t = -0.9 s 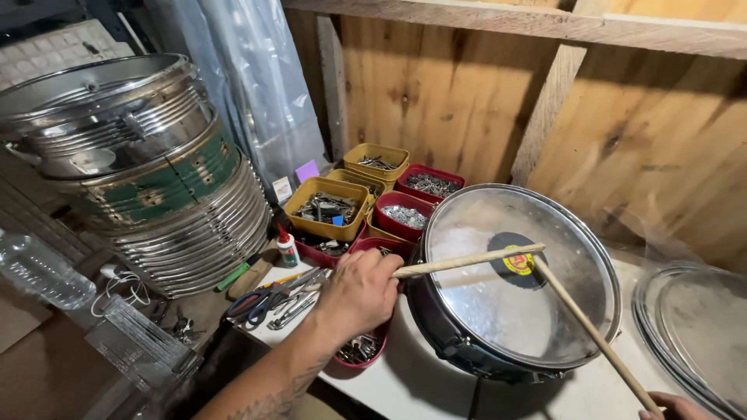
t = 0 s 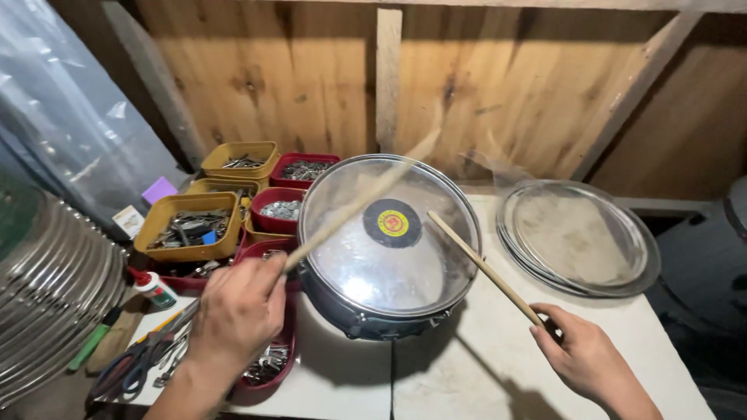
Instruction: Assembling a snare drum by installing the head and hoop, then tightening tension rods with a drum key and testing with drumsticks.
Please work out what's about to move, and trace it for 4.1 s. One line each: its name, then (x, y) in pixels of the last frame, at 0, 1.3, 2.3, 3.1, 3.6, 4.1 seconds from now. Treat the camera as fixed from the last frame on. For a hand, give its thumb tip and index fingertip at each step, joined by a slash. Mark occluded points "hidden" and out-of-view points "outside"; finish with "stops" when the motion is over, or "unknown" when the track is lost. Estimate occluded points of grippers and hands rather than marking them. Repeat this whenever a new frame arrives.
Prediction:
wooden drumstick: (356, 204) (350, 209) (340, 222) (326, 232) (338, 197) (321, 244)
wooden drumstick: (490, 274) (475, 260) (474, 271) (486, 266) (476, 256) (470, 270)
right hand: (534, 332)/(530, 313) (524, 318)/(521, 298) (528, 312)/(528, 293) (524, 313)/(522, 294) (519, 317)/(518, 294) (521, 322)/(518, 301)

